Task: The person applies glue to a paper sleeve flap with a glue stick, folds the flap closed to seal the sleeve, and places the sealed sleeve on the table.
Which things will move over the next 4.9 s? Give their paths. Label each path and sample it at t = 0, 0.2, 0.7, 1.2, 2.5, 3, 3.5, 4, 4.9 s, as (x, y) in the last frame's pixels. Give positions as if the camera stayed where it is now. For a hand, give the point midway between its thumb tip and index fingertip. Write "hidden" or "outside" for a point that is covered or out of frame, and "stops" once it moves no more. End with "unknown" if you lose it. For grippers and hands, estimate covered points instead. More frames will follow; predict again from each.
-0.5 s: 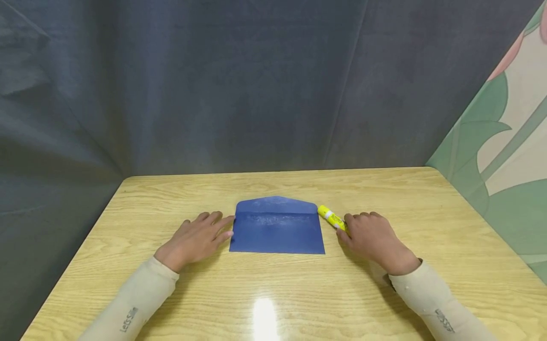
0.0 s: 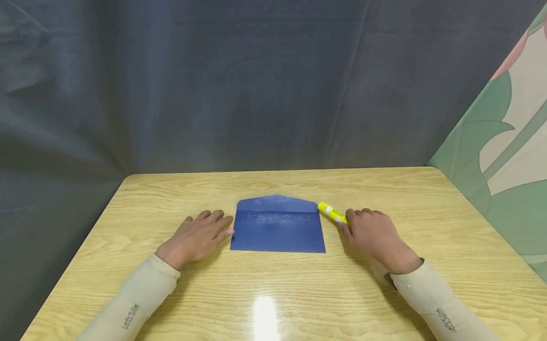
yellow glue stick: (337, 217) (334, 212) (331, 208) (322, 212) (287, 240) (287, 245) stops
yellow glue stick cap: (323, 207) (320, 204) (315, 203) (305, 214) (267, 244) stops
right hand: (355, 228) (354, 224) (349, 213) (340, 214) (301, 239) (300, 245) (301, 248) stops

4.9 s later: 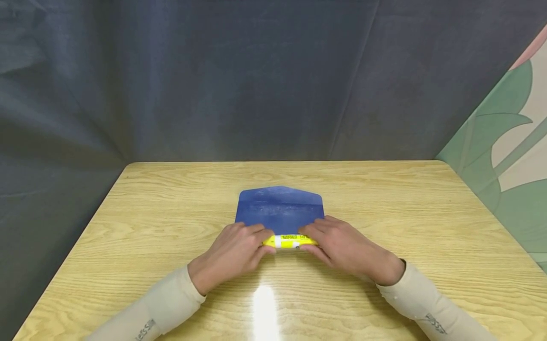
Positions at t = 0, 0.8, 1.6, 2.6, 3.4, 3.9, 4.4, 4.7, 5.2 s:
yellow glue stick: (291, 241) (292, 242) (292, 242) (295, 240) (300, 230) (301, 227) stops
yellow glue stick cap: (269, 242) (270, 242) (270, 243) (267, 241) (264, 240) (264, 243) (259, 245) (263, 245) (278, 249)
left hand: (280, 246) (280, 246) (280, 247) (276, 248) (275, 244) (273, 246) (268, 251) (272, 251) (285, 254)
right hand: (305, 243) (306, 244) (306, 243) (308, 242) (313, 233) (314, 230) stops

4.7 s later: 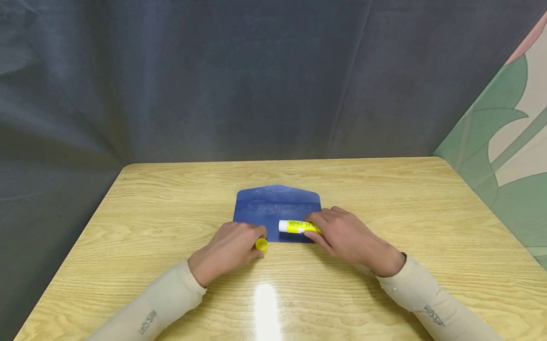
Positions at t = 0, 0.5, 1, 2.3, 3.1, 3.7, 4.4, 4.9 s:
yellow glue stick: (298, 227) (300, 224) (301, 225) (295, 225) (275, 224) (275, 226) stops
yellow glue stick cap: (262, 244) (276, 248) stops
left hand: (270, 250) (284, 253) (285, 255) (276, 236) stops
right hand: (312, 229) (314, 227) (315, 227) (309, 228) (286, 226) (292, 230) (297, 232) (298, 231)

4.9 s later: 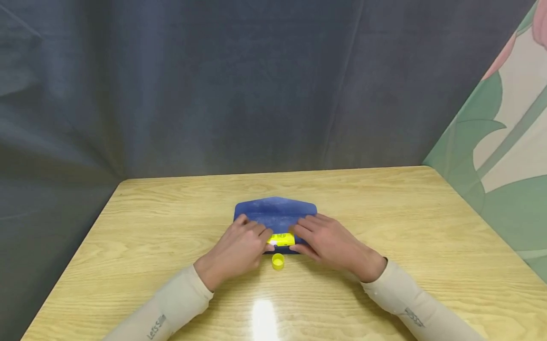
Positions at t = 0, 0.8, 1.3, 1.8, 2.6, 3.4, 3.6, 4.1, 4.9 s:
right hand: (297, 241) (298, 243) (302, 244) (306, 245) (311, 246) (300, 247) (299, 247) (296, 240) (301, 245)

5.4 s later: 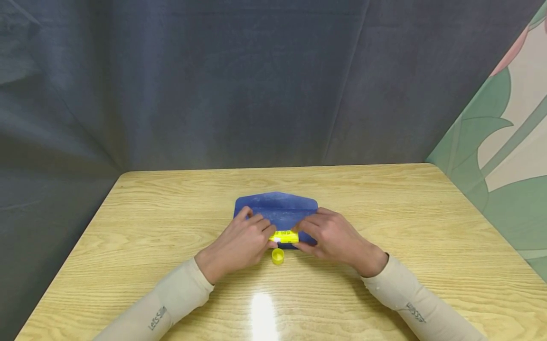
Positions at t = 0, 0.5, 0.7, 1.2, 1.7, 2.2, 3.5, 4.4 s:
left hand: (279, 241) (280, 237) (280, 236) (282, 235) (284, 236) (286, 236) (284, 231) (283, 232)

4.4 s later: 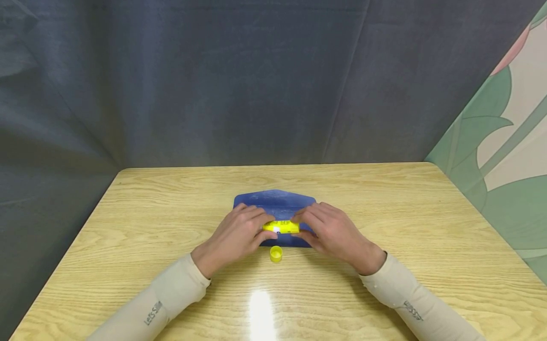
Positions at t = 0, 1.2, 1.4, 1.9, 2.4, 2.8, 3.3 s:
right hand: (302, 228) (301, 235) (302, 236) (301, 240) (298, 239) (293, 231) (296, 228)

